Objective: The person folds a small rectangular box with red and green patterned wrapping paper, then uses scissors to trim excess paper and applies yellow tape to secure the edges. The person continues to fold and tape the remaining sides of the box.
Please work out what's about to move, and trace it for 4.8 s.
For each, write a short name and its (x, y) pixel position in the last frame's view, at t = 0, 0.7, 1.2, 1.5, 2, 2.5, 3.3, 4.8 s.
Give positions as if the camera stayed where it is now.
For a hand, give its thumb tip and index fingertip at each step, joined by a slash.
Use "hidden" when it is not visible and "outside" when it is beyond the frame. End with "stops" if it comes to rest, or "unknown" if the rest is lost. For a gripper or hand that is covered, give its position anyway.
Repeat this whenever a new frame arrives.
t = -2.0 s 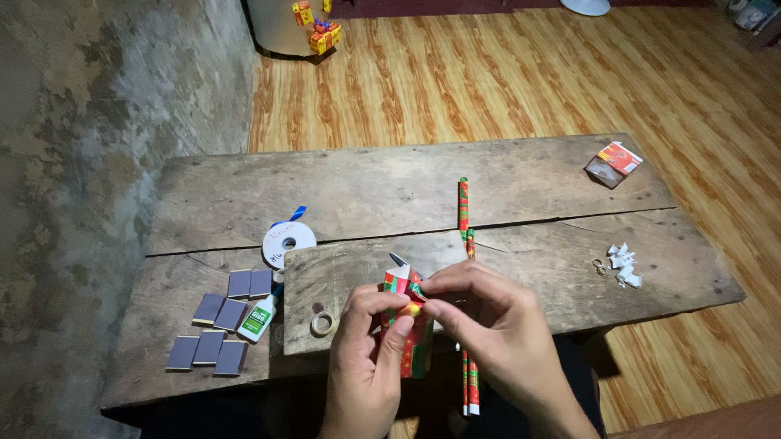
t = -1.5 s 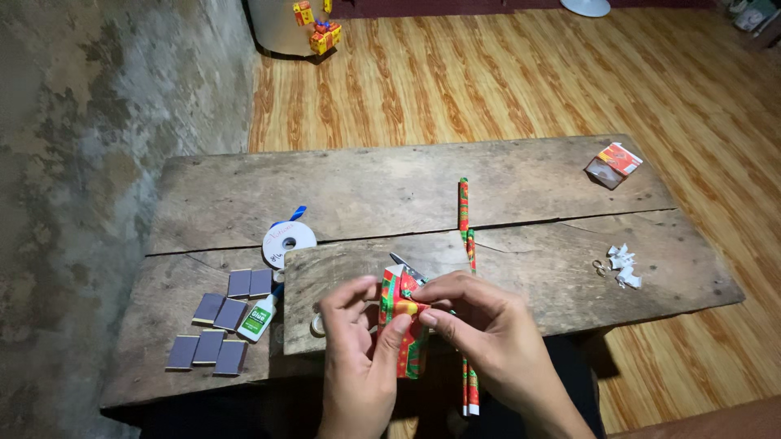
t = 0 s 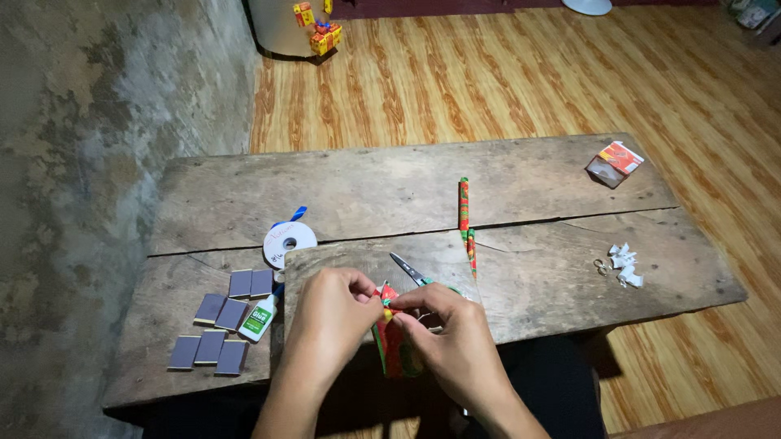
small box wrapped in red and green paper: (394, 332) (401, 328) (393, 330) (401, 325) (401, 328) (400, 325) (397, 321) (403, 317)
left hand: (375, 300)/(370, 300) (387, 302)/(387, 296) (377, 290)/(375, 287) (383, 296)/(391, 293) (389, 298)/(391, 296) (385, 301)/(393, 294) (379, 299)/(384, 297) (377, 353)/(370, 312)
right hand: (398, 318)/(397, 305) (411, 311)/(403, 298) (408, 317)/(399, 304) (408, 316)/(401, 299) (407, 317)/(401, 301) (411, 314)/(403, 297) (420, 318)/(407, 304) (432, 298)/(425, 278)

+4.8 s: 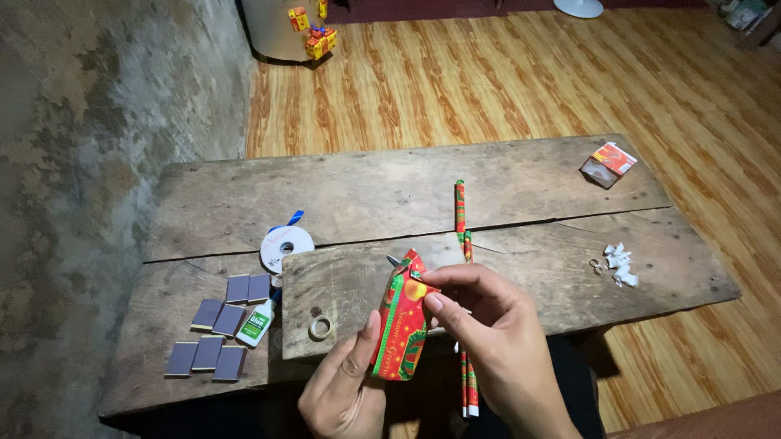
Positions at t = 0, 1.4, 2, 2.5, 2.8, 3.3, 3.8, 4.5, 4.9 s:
small box wrapped in red and green paper: (403, 320) (422, 325) (419, 338) (421, 350) (420, 354) (412, 359) (406, 357) (401, 365) (396, 357)
left hand: (377, 356)/(370, 315) (396, 390)/(385, 334) (406, 350)/(399, 299) (401, 362)/(405, 310) (397, 367)/(406, 320) (391, 370)/(403, 326) (389, 312)/(403, 309) (399, 311)/(392, 324) (385, 302)/(393, 310)
right hand: (433, 300)/(425, 281) (451, 319)/(438, 290) (446, 329)/(432, 302) (449, 344)/(435, 311) (443, 347)/(435, 315) (439, 359)/(420, 321) (433, 363)/(413, 323) (433, 372)/(402, 336) (436, 370)/(404, 329)

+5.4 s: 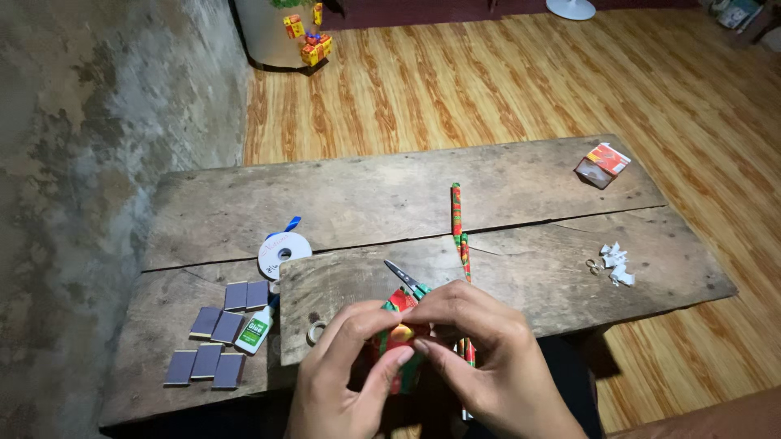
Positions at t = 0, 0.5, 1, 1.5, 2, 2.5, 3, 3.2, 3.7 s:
small box wrapped in red and green paper: (399, 345) (374, 359) (412, 354) (404, 351) (414, 358) (422, 364) stops
green-handled scissors: (416, 288) (416, 288) (417, 288) (500, 325) (525, 353) (521, 361) (517, 361) (517, 358) (512, 350)
left hand: (407, 354)/(399, 318) (375, 360)/(370, 329) (407, 369)/(401, 336) (396, 362)/(395, 332) (409, 377)/(403, 345) (416, 383)/(413, 350) stops
right hand: (424, 350)/(412, 322) (465, 284)/(456, 273) (439, 306)/(431, 287) (534, 388)/(483, 301) (565, 424)/(514, 330) (554, 424)/(505, 332) (556, 427)/(501, 335) (552, 424)/(499, 332) (543, 408)/(500, 331)

